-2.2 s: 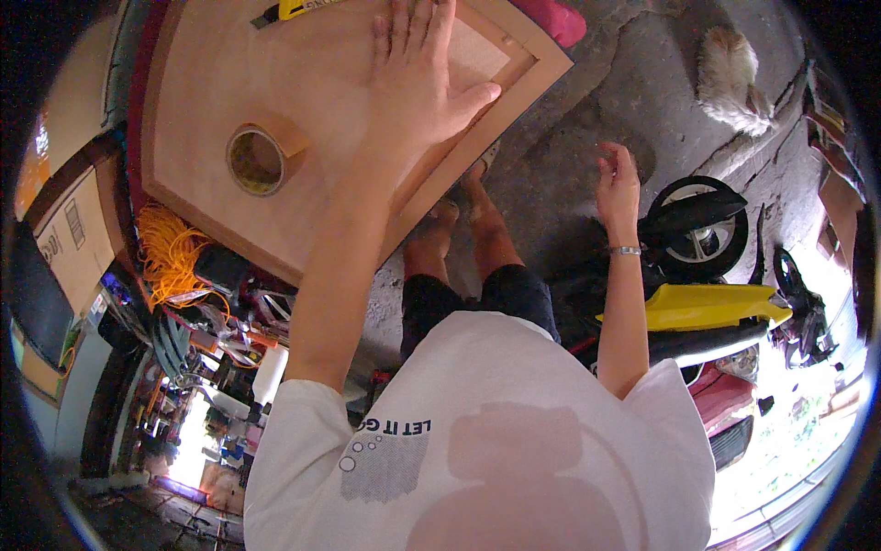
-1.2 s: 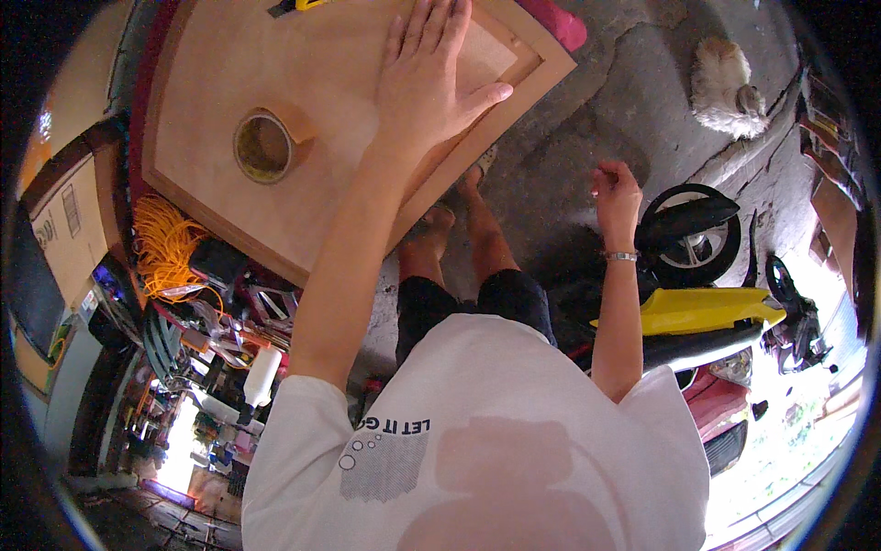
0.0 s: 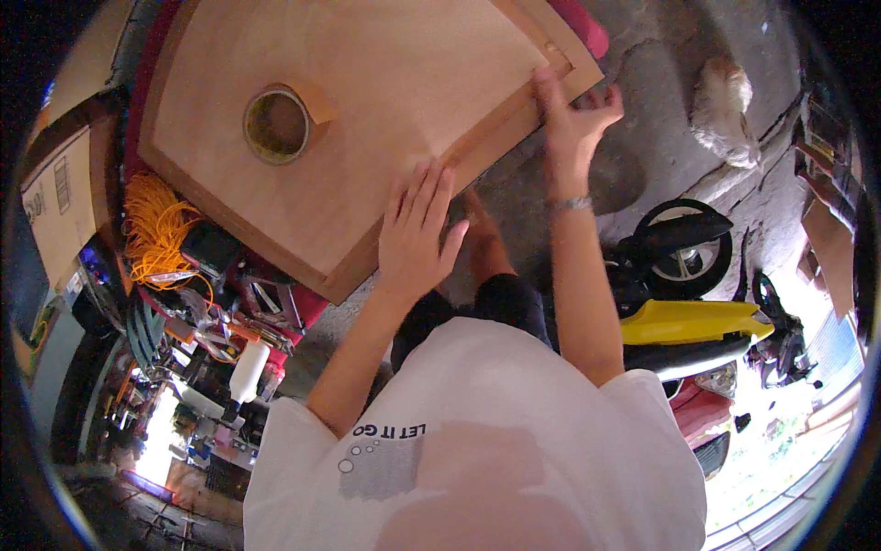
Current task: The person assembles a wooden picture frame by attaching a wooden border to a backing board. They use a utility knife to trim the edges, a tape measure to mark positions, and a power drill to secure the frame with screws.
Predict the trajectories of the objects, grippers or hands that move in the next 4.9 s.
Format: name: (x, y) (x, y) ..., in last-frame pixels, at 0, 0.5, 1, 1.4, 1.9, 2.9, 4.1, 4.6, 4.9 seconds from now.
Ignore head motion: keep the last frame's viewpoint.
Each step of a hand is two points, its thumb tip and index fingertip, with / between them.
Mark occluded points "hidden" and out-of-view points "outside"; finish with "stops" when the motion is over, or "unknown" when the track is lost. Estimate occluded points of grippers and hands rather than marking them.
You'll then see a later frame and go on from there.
large wooden picture frame: (344, 96) (344, 96) (344, 96) (344, 96) (344, 96) (344, 96) (308, 89) (302, 81) (298, 87)
left hand: (462, 218)/(445, 164) (444, 246)/(425, 200) (400, 286)/(377, 250) (369, 302)/(343, 271) (349, 284)/(342, 281) (344, 267)/(336, 270) (338, 274)/(332, 275) (337, 271)/(346, 281) (338, 273)/(345, 281)
right hand: (527, 80)/(606, 90) (531, 81)/(614, 88) (501, 114)/(584, 116) (420, 193)/(516, 165) (370, 233)/(368, 206) (355, 252)/(413, 226) (587, 72)/(596, 74) (588, 58)/(592, 72) (588, 66)/(588, 85)

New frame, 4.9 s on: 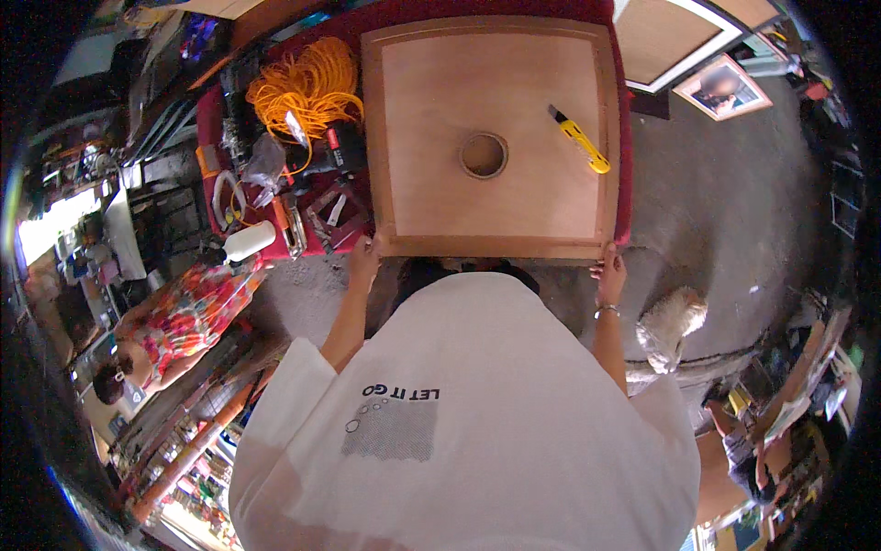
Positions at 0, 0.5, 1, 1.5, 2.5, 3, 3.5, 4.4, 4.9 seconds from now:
large wooden picture frame: (493, 134) (489, 132) (489, 132) (489, 132) (489, 132) (489, 132) (497, 135) (504, 108) outside
roll of brown tape: (483, 154) (483, 154) (483, 154) (483, 154) (430, 192) (283, 201) stops
yellow utility knife: (581, 141) (581, 141) (581, 141) (581, 141) (540, 155) (332, 212) (314, 201) stops
left hand: (379, 236)/(375, 245) (382, 241)/(378, 248) (350, 276)/(354, 285) (341, 277)/(348, 285) (440, 213)/(436, 202) (300, 212)/(290, 204) (387, 255)/(381, 249) (245, 230)/(250, 201) outside
right hand: (610, 245)/(601, 253) (610, 256)/(606, 262) (574, 281)/(568, 289) (545, 240)/(549, 244) (534, 173)/(547, 164) (334, 219)/(343, 196) (617, 238)/(626, 241) (734, 179)/(744, 150) unknown

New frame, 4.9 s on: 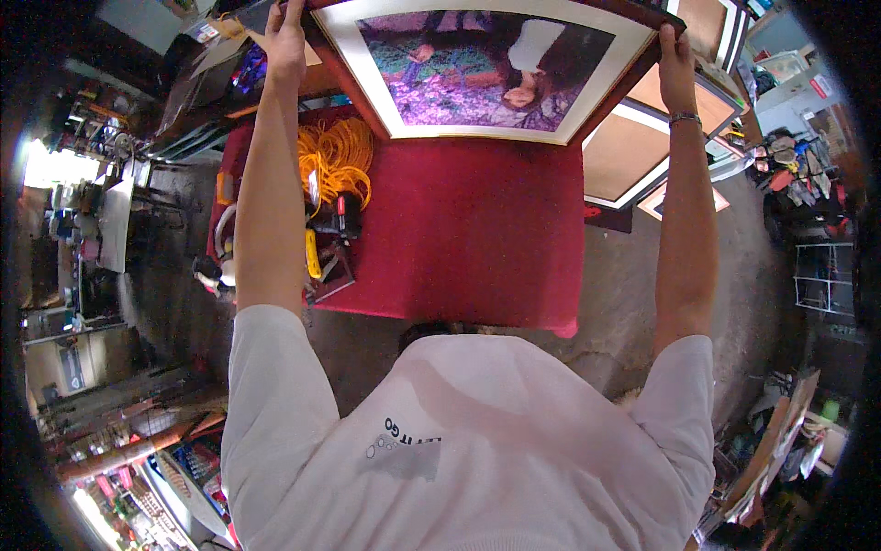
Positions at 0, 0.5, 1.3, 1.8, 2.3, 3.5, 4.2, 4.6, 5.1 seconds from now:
large wooden picture frame: (485, 66) (479, 57) (469, 236) (465, 247) (470, 247) (504, 219) (482, 222) (493, 222) (433, 194)
left hand: outside outside (436, 321)/(448, 320) (467, 343)/(464, 340) (464, 346)/(472, 350) (426, 194)/(402, 188) (405, 338)/(402, 333) (341, 319)/(341, 315) (291, 284)/(292, 279)
right hand: (666, 27)/(657, 23) (658, 24)/(647, 19) (591, 235)/(588, 229) (492, 149)/(507, 135) (498, 141)/(518, 147) (595, 247)/(595, 265) (570, 252)/(581, 256) (583, 252)/(602, 256) (310, 176)/(311, 172)

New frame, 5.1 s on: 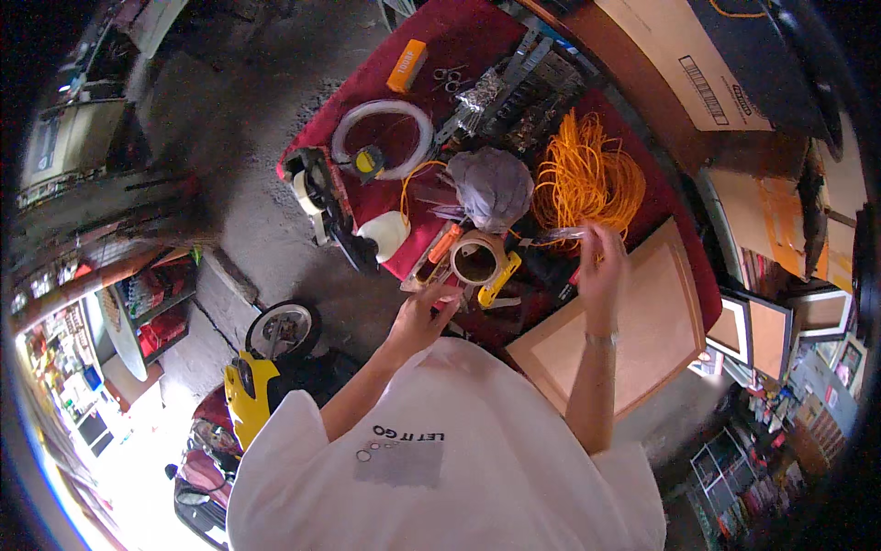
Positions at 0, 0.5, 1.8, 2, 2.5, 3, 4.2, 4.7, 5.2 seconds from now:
small metal frame hanger: hidden hidden (501, 203) (496, 209) (489, 237) (477, 224) hidden hidden hidden
left hand: (454, 303)/(454, 291) (443, 298)/(444, 286) (494, 209)/(496, 197) (494, 214)/(496, 201) (485, 236)/(491, 234) (473, 225)/(476, 222) (482, 255)/(477, 255) (480, 265)/(475, 265) (484, 270)/(480, 271)
right hand: (586, 232)/(588, 225) (524, 139)/(526, 128) (509, 210)/(509, 197) (505, 207)/(505, 202) (526, 131)/(525, 124) (526, 135)/(528, 133) (575, 91)/(579, 86) stops

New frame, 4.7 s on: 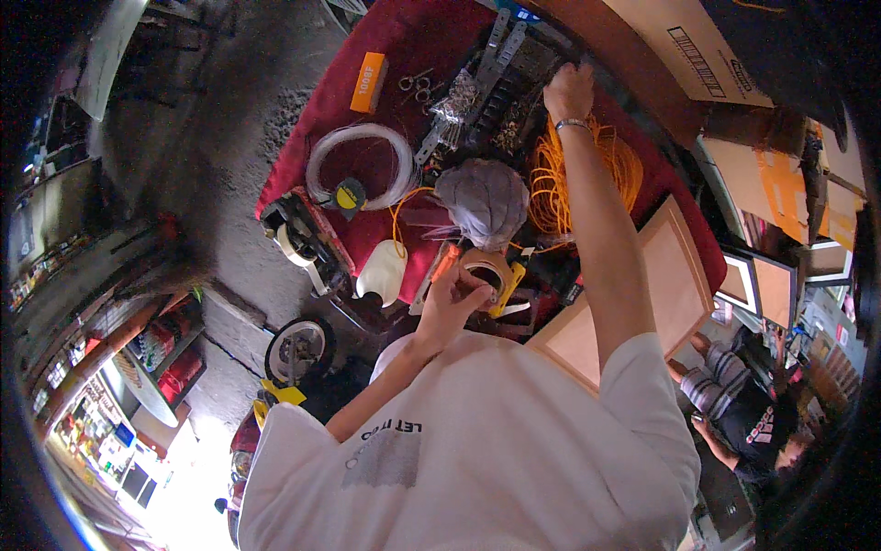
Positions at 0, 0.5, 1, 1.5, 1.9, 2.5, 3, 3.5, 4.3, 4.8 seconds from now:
small metal frame hanger: hidden hidden hidden hidden hidden (553, 343) (601, 328) (589, 393) (478, 379) hidden
left hand: (487, 287)/(482, 287) (492, 290)/(488, 290) (486, 290)/(481, 290) (487, 295)/(482, 295) (482, 295)/(478, 294) (549, 344)/(542, 336) (593, 324)/(588, 319) (585, 376)/(585, 367) (475, 367)/(476, 360) (412, 335)/(412, 329)
right hand: (554, 79)/(561, 71) (556, 72)/(556, 68) (557, 67)/(557, 66) (555, 73)/(557, 68) (553, 74)/(557, 67) (630, 306)/(632, 307) (629, 322)/(624, 320) (592, 375)/(591, 375) (515, 344)/(517, 342) (421, 271)/(434, 257)

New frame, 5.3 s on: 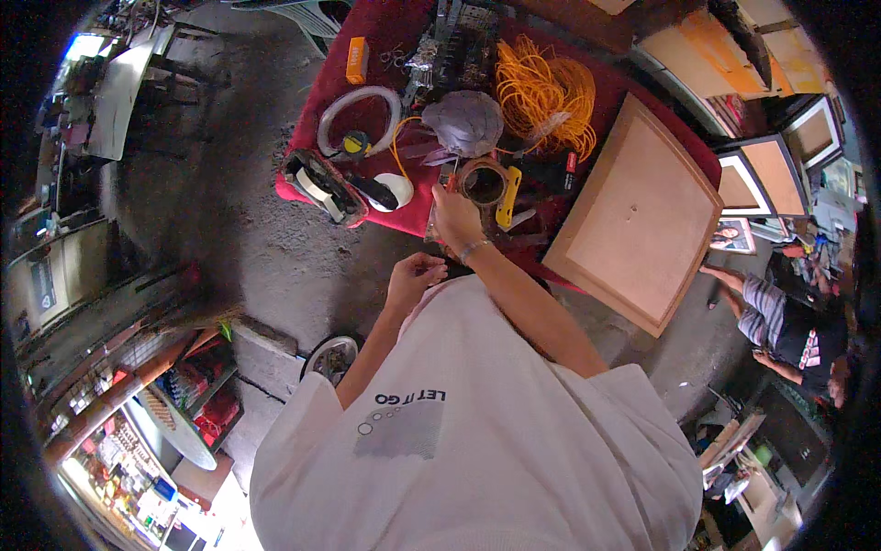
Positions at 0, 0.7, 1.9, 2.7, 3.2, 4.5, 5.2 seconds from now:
large wooden picture frame: (641, 214) (641, 214) (641, 214) (641, 214) (646, 223) (663, 220) (663, 220)
orange-handled screwdriver: (450, 182) (602, 284) (624, 279) (617, 291) (671, 304) (636, 311) (677, 313)
black and yellow tape measure: (355, 143) (355, 143) (349, 146) (510, 213) (536, 254) (616, 309) (567, 260)
left hand: (442, 268)/(441, 263) (578, 241)/(578, 235) (368, 159)/(345, 134) (475, 223)/(460, 152) (537, 261)/(515, 235) (607, 314)/(601, 294) (523, 245)/(501, 228)
right hand: (438, 203)/(438, 198) (598, 310)/(591, 292) (613, 265)/(601, 273) (601, 270)/(590, 264) (666, 297)/(666, 301) (622, 314)/(616, 310) (673, 309)/(673, 308)

